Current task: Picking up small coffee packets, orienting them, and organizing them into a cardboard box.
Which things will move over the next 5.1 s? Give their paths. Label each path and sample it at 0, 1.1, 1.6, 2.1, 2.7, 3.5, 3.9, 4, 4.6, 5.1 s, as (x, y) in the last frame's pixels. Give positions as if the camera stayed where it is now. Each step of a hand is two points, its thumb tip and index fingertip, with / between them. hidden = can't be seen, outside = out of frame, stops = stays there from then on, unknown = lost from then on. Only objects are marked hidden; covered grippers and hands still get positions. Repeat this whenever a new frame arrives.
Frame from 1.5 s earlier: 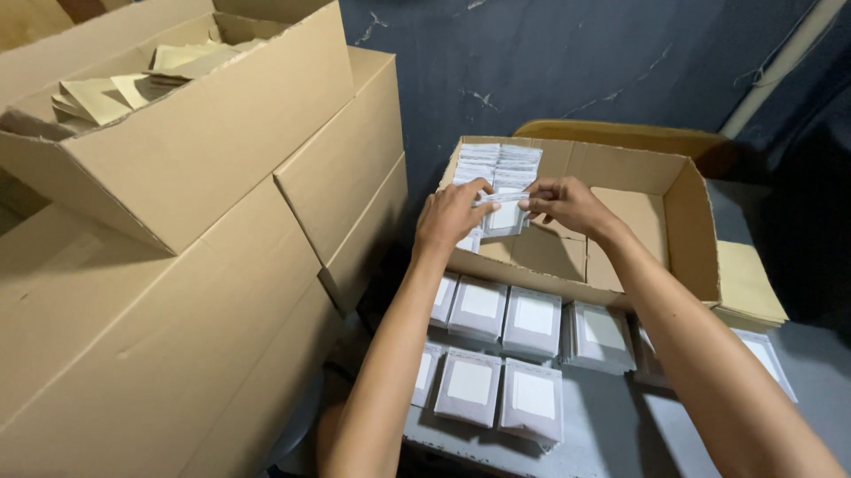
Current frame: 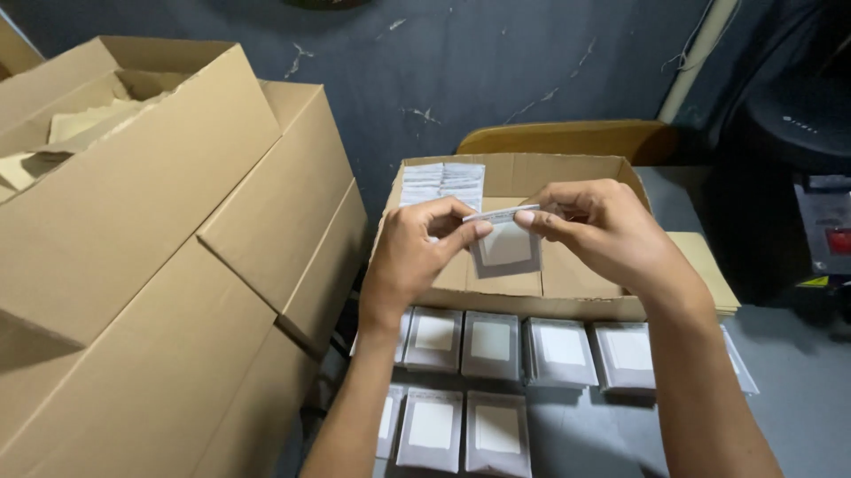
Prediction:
small bunch of white coffee packets: (505, 243) (534, 227) (521, 205) (537, 183) (519, 177) (511, 190) (519, 203) (521, 208) (512, 221) (527, 252)
left hand: (482, 223)/(481, 223) (509, 201)/(502, 215) (520, 219)/(500, 177) (513, 250)/(498, 155) (504, 208)/(480, 133) (507, 231)/(491, 131) (512, 224)/(496, 142) (507, 211)/(494, 143) (485, 181)/(503, 163) (519, 180)/(513, 191)
right hand: (516, 215)/(537, 245) (549, 231)/(542, 185) (521, 239)/(512, 172) (544, 213)/(533, 162) (534, 225)/(528, 167) (549, 209)/(543, 169) (551, 206)/(545, 164) (552, 208)/(548, 166) (561, 206)/(529, 178) (537, 226)/(536, 225)

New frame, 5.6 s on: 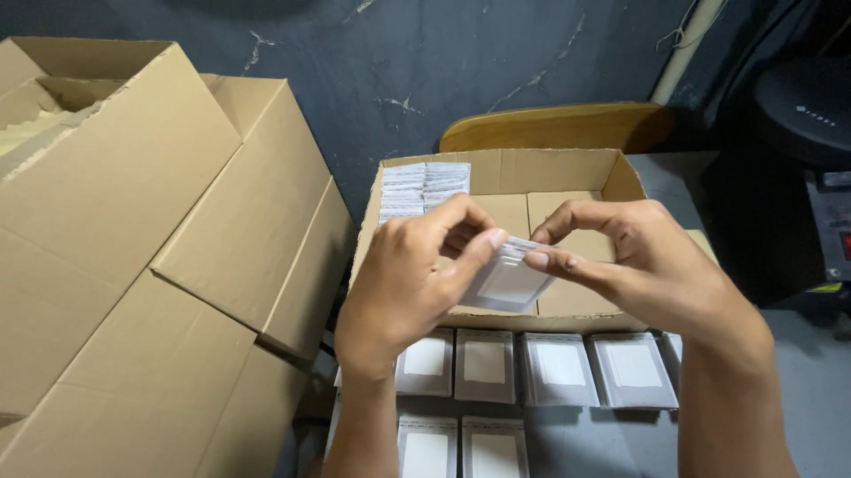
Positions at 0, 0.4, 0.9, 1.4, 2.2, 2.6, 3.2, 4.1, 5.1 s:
small bunch of white coffee packets: (509, 276) (506, 275) (516, 236) (517, 216) (513, 248) (519, 256) (518, 216) (512, 212) (512, 219)
left hand: (496, 233)/(488, 245) (494, 238)/(482, 247) (514, 251)/(489, 199) (511, 267)/(486, 186) (497, 250)/(467, 260) (495, 241)/(486, 260) (510, 266)/(497, 219) (494, 273)/(471, 219) (484, 219)/(474, 216)
right hand: (530, 260)/(532, 259) (548, 238)/(543, 252) (529, 248)/(535, 240) (535, 260)/(528, 202) (541, 231)/(539, 236) (559, 205)/(542, 224) (532, 254)/(535, 211) (548, 258)/(544, 203) (559, 232)/(537, 175)

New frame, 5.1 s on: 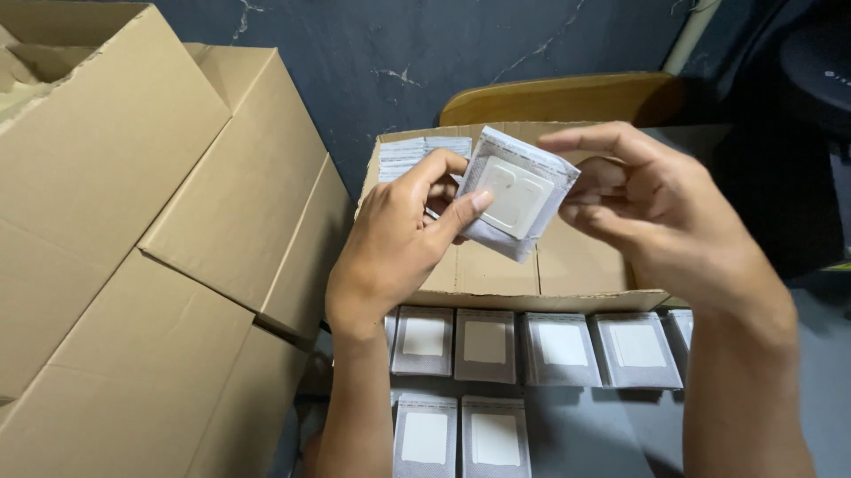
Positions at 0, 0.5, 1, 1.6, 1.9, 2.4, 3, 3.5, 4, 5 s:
small bunch of white coffee packets: (516, 194) (523, 223) (535, 230) (544, 246) (531, 219) (538, 233) (521, 212) (512, 202) (515, 205) (526, 246)
left hand: (486, 193)/(475, 191) (489, 177)/(513, 193) (488, 196)/(490, 224) (523, 246)/(514, 240) (509, 220)/(497, 210) (506, 203)/(497, 215) (504, 208)/(493, 173) (493, 199)/(474, 160) (493, 204)/(474, 165) (495, 203)/(490, 182)
right hand: (567, 207)/(544, 145) (543, 221)/(549, 204) (553, 198)/(548, 219) (548, 198)/(552, 213) (558, 206)/(557, 186) (559, 191)/(549, 209) (537, 242)/(534, 234) (547, 248)/(528, 214) (560, 208)/(551, 232) (573, 192)/(559, 210)

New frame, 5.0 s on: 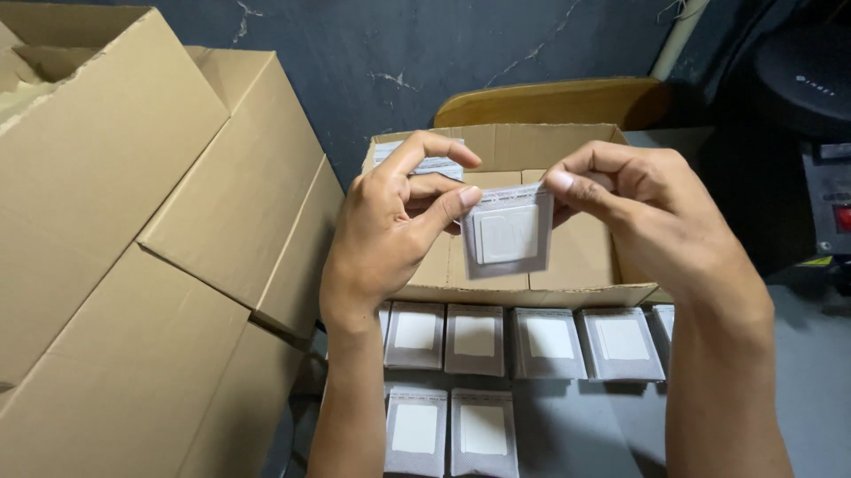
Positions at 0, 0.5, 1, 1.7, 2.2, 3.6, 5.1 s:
small bunch of white coffee packets: (507, 232) (509, 233) (421, 336) (343, 410) (347, 417) (344, 426) (345, 425)
left hand: (477, 190)/(473, 171) (496, 268)/(460, 181) (388, 391)/(349, 329) (302, 458)/(281, 447) (294, 472)/(283, 460) (356, 476)/(320, 455) (338, 477)/(309, 456)
right hand: (551, 181)/(538, 199) (527, 223)/(552, 207) (429, 358)/(409, 306) (351, 414)/(323, 390) (362, 406)/(343, 393) (342, 435)/(320, 433) (348, 392)/(330, 379)

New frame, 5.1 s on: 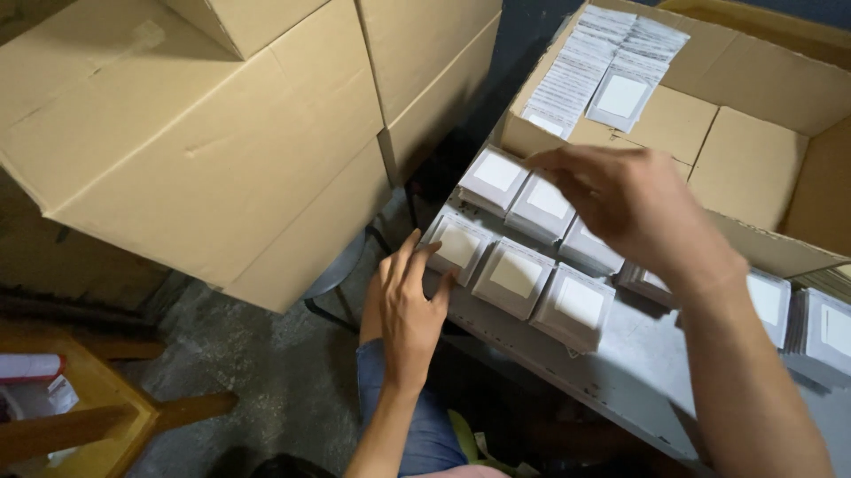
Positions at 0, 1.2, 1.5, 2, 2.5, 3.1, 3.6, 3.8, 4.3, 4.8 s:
small bunch of white coffee packets: (456, 246) (511, 229) stops
small bunch of white coffee packets: (621, 98) (621, 98) (621, 98) (621, 98) (621, 92) (614, 95) (652, 61) (652, 75) (657, 147) (650, 224)
left hand: (455, 271)/(437, 244) (591, 114)/(596, 97) (574, 98)/(583, 94) (574, 103)/(574, 86) (578, 99)/(578, 80) (576, 98)/(577, 77) (580, 92)/(586, 74) (602, 67)/(608, 61) (672, 165)/(647, 158) (664, 252)/(621, 205)
right hand: (547, 181)/(529, 165) (693, 176)/(662, 168) (671, 183)/(649, 171) (663, 137)/(653, 125) (640, 95)/(654, 101) (633, 94)/(649, 89) (681, 57)/(701, 37) (688, 70)/(703, 50) (700, 125)/(698, 111) (702, 185)/(678, 202)

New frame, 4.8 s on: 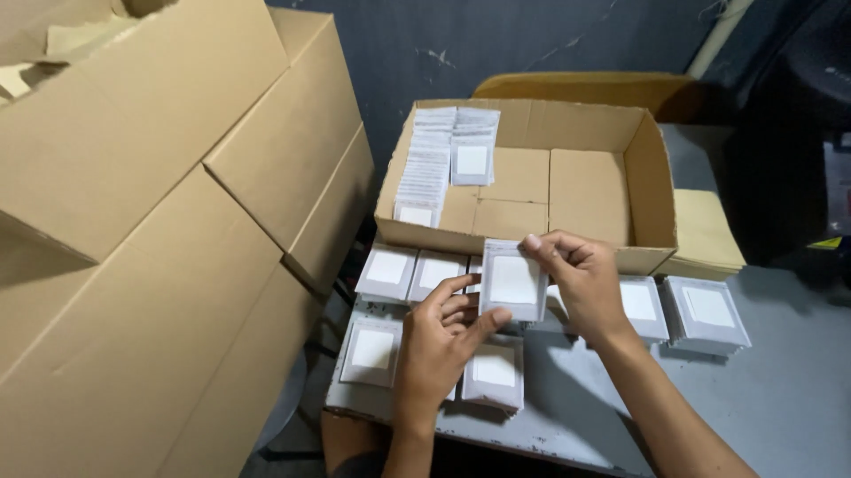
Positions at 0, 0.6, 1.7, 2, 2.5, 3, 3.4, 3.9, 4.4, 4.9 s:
small bunch of white coffee packets: (513, 280) (486, 315) (475, 321) (478, 307) (482, 291) (483, 291) (447, 301) (464, 319) (439, 309) (445, 313)
left hand: (510, 315)/(477, 277) (469, 310)/(459, 297) (437, 309)/(446, 307) (468, 320)/(456, 313) (467, 330)/(456, 314) (496, 336)/(463, 302) (462, 328)/(443, 307) (458, 326)/(452, 312) (446, 324)/(434, 315) (443, 322)/(430, 319)
right hand: (527, 242)/(520, 258) (499, 282)/(496, 293) (486, 301)/(486, 311) (495, 282)/(489, 289) (490, 293)/(494, 276) (482, 303)/(500, 291) (466, 317)/(467, 300) (478, 316)/(483, 305) (474, 331)/(473, 309) (473, 316)/(466, 285)

